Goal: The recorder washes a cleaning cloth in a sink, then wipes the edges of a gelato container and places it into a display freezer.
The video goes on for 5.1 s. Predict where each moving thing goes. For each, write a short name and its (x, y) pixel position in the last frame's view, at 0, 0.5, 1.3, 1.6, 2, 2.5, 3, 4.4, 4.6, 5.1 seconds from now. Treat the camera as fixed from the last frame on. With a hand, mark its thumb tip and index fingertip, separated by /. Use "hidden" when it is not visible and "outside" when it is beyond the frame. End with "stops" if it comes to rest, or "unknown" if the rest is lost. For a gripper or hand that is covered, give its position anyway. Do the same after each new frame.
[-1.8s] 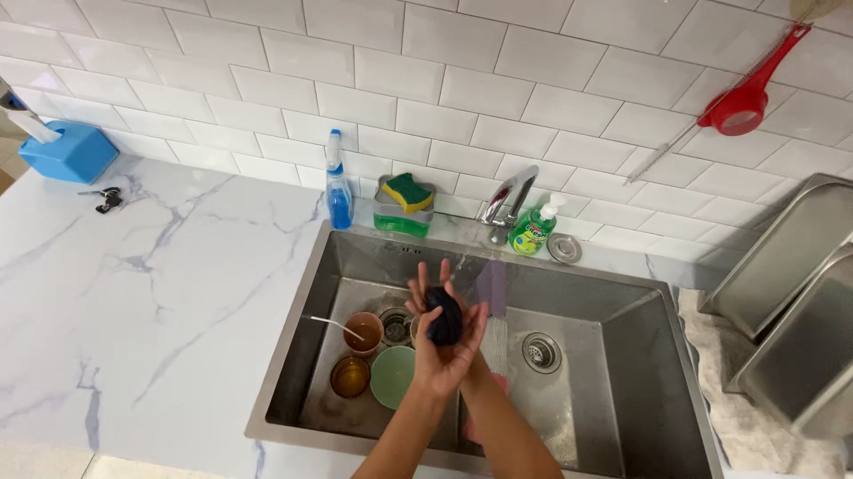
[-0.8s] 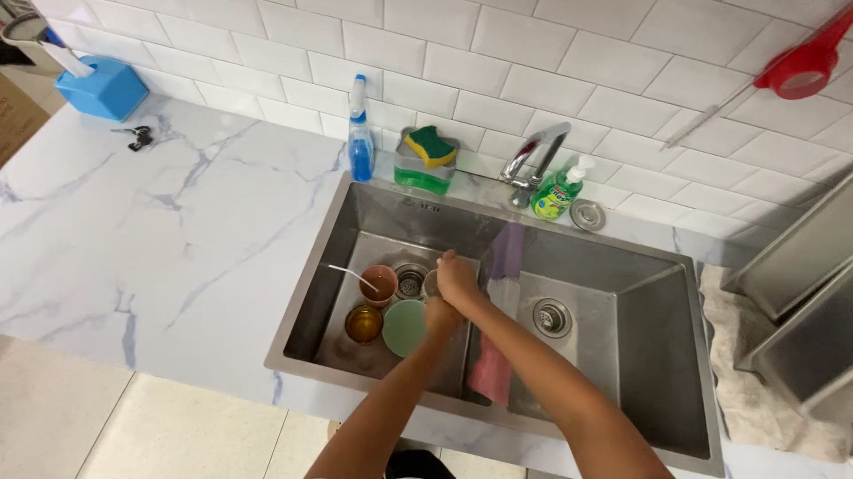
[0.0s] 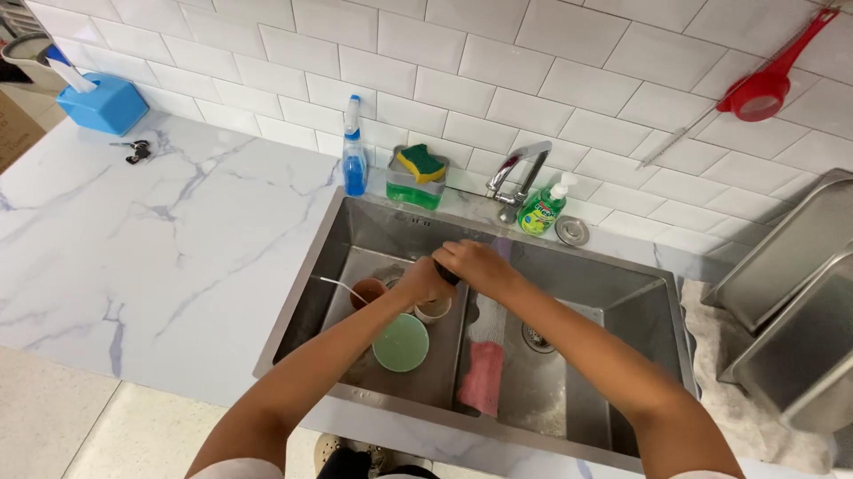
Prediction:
black cleaning cloth: (446, 273) (439, 261) (431, 221) (378, 299) (378, 245) (379, 293) outside outside outside outside
left hand: (454, 301)/(444, 287) (427, 256)/(431, 251) (435, 192)/(431, 197) (371, 296)/(368, 282) (392, 247)/(393, 247) (400, 306)/(398, 311) (41, 383)/outside outside outside outside
right hand: (440, 261)/(440, 258) (435, 268)/(441, 274) (415, 252)/(436, 242) (412, 348)/(418, 338) (403, 270)/(394, 272) (356, 245)/(353, 272) (4, 298)/(33, 263) outside outside outside

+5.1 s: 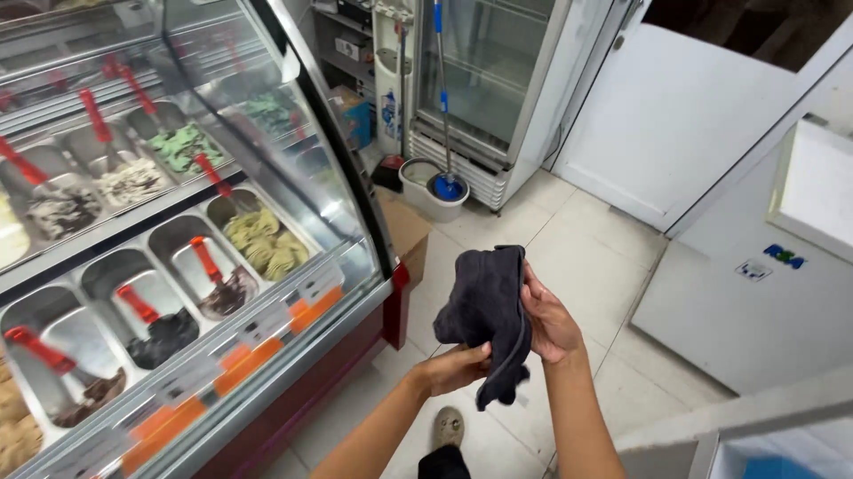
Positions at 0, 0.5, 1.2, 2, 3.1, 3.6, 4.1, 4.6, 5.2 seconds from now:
black cleaning cloth: (488, 317) (504, 139) (442, 74) (314, 25) outside outside outside outside outside
left hand: (491, 344)/(499, 337) (470, 136)/(470, 139) (418, 72)/(411, 85) (284, 22)/(281, 37) outside outside outside outside outside
right hand: (521, 296)/(518, 260) (558, 124)/(548, 99) (485, 33)/(472, 31) outside/(321, 0) outside outside outside outside outside

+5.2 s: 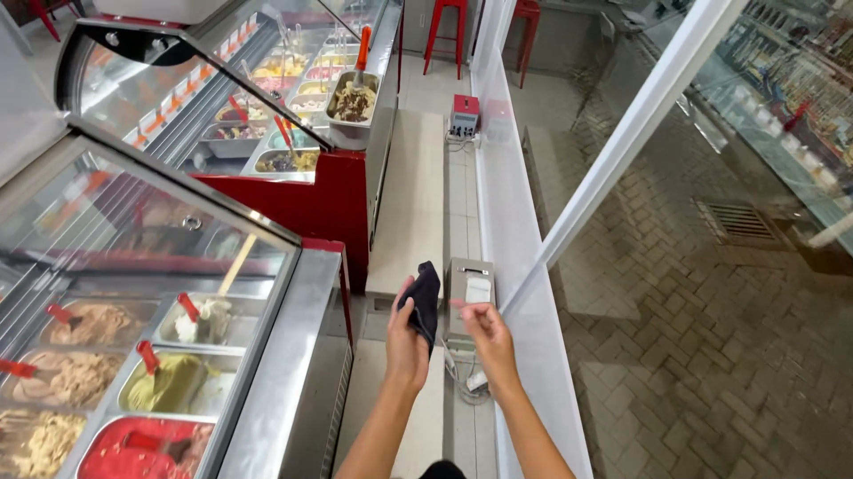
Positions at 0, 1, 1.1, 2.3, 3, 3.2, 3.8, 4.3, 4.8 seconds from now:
black cleaning cloth: (422, 303) (456, 73) (457, 65) (366, 34) (366, 42) (367, 58) (375, 62) (369, 82) (372, 75)
left hand: (415, 305)/(417, 279) (467, 80)/(466, 67) (448, 62)/(450, 58) (377, 23)/(360, 39) (387, 76)/(386, 85) (383, 76)/(384, 83) (382, 79)/(385, 81) (383, 82)/(385, 85) (384, 88)/(387, 90)
right hand: (466, 315)/(462, 312) (479, 77)/(463, 79) (472, 52)/(460, 54) (371, 16)/(354, 35) (370, 47)/(353, 53) (370, 59)/(364, 66) (371, 73)/(371, 79) (367, 79)/(362, 81) (375, 84)/(373, 86)

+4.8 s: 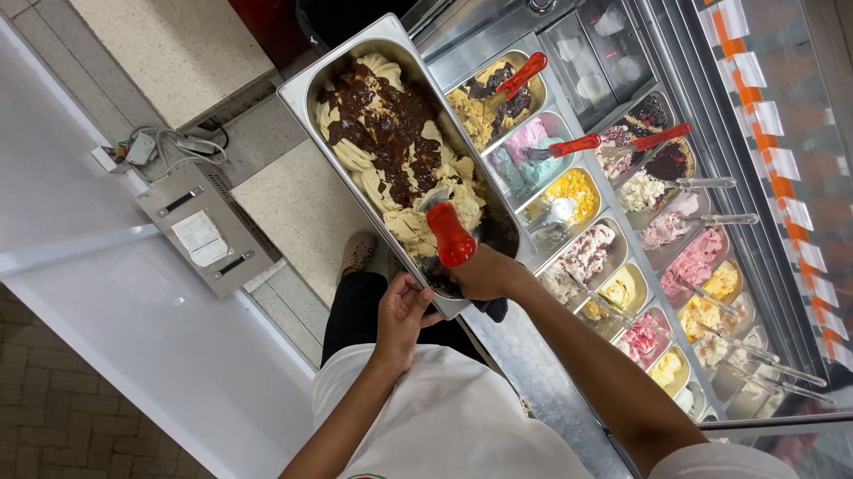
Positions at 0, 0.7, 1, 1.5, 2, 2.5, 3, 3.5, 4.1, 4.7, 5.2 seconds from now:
black cleaning cloth: (485, 301) (485, 318) (469, 306) (484, 285) (481, 296) (497, 278) (467, 311) (452, 301) (552, 278) (479, 282) (482, 285)
left hand: (429, 289)/(422, 292) (431, 288)/(422, 291) (432, 290)/(422, 293) (432, 288)/(423, 292) (429, 286)/(420, 288) (431, 288)/(420, 289) (429, 284)/(419, 285) (388, 269)/(422, 273) (410, 271)/(417, 283) (425, 284)/(426, 292) (425, 283)/(427, 287)
right hand: (455, 281)/(463, 283) (458, 284)/(458, 290) (460, 282)/(456, 288) (472, 271)/(469, 274) (468, 273)/(468, 277) (488, 258)/(482, 261) (454, 275)/(448, 282) (446, 278)/(427, 280) (540, 256)/(525, 259) (470, 265)/(477, 272) (463, 256)/(472, 267)

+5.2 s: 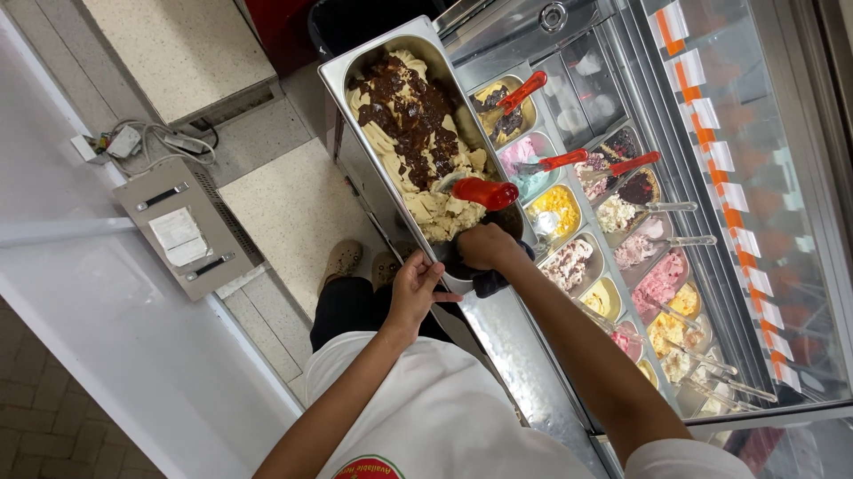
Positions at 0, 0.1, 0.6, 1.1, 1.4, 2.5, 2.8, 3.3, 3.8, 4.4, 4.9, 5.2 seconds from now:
black cleaning cloth: (485, 277) (478, 281) (593, 276) (527, 287) (505, 326) (517, 259) (513, 265) (519, 301) (591, 344) (577, 337) (628, 338) (651, 373)
left hand: (439, 264)/(441, 269) (440, 264)/(441, 271) (437, 269)/(432, 280) (557, 311)/(499, 246) (531, 334)/(495, 273) (527, 233)/(510, 227) (523, 237)/(507, 226) (547, 273)/(523, 233) (611, 370)/(601, 284) (608, 299)/(602, 286) (622, 267)/(604, 273) (608, 342)/(594, 293)
right hand: (469, 248)/(477, 260) (464, 258)/(467, 266) (591, 260)/(575, 247) (519, 304)/(510, 281) (527, 323)/(516, 302) (533, 240)/(530, 214) (536, 240)/(530, 217) (545, 240)/(547, 218) (582, 353)/(573, 344) (614, 346)/(609, 325) (674, 371)/(686, 358) (687, 386)/(688, 375)

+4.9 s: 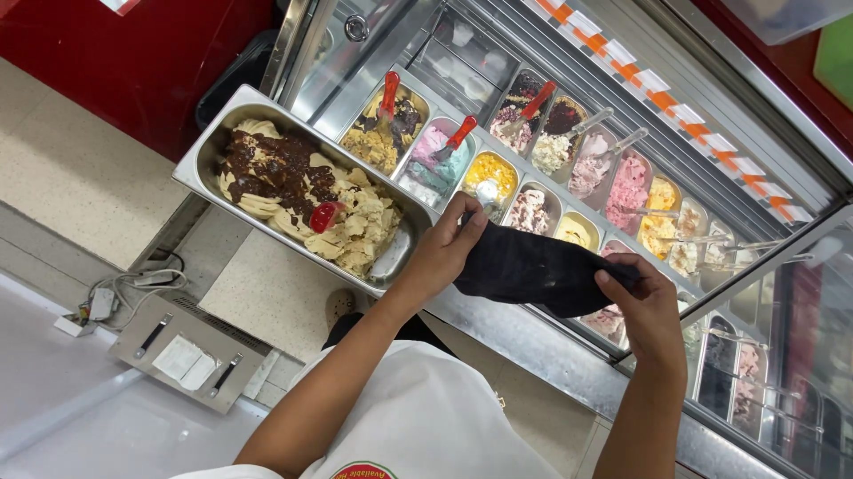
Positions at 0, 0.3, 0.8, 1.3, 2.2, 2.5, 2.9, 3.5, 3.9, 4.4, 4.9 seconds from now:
black cleaning cloth: (536, 269) (565, 291) (551, 275) (508, 285) (507, 300) (484, 267) (442, 300) (447, 293) (448, 294) (445, 300) (441, 298)
left hand: (483, 213)/(479, 225) (499, 286)/(483, 246) (518, 265)/(529, 263) (501, 255)/(518, 243) (449, 285)/(454, 269) (463, 316)/(476, 299) (412, 294)/(439, 288) (420, 300)/(424, 291) (415, 294)/(429, 292) (430, 302)/(432, 294) (423, 300)/(420, 295)
right hand: (597, 275)/(605, 258) (611, 284)/(608, 274) (575, 254)/(581, 249) (543, 262)/(523, 265) (586, 334)/(559, 302) (516, 281)/(523, 264) (408, 255)/(403, 245) (424, 263)/(431, 257) (424, 253)/(417, 235) (408, 275)/(387, 277) (426, 260)/(400, 259)

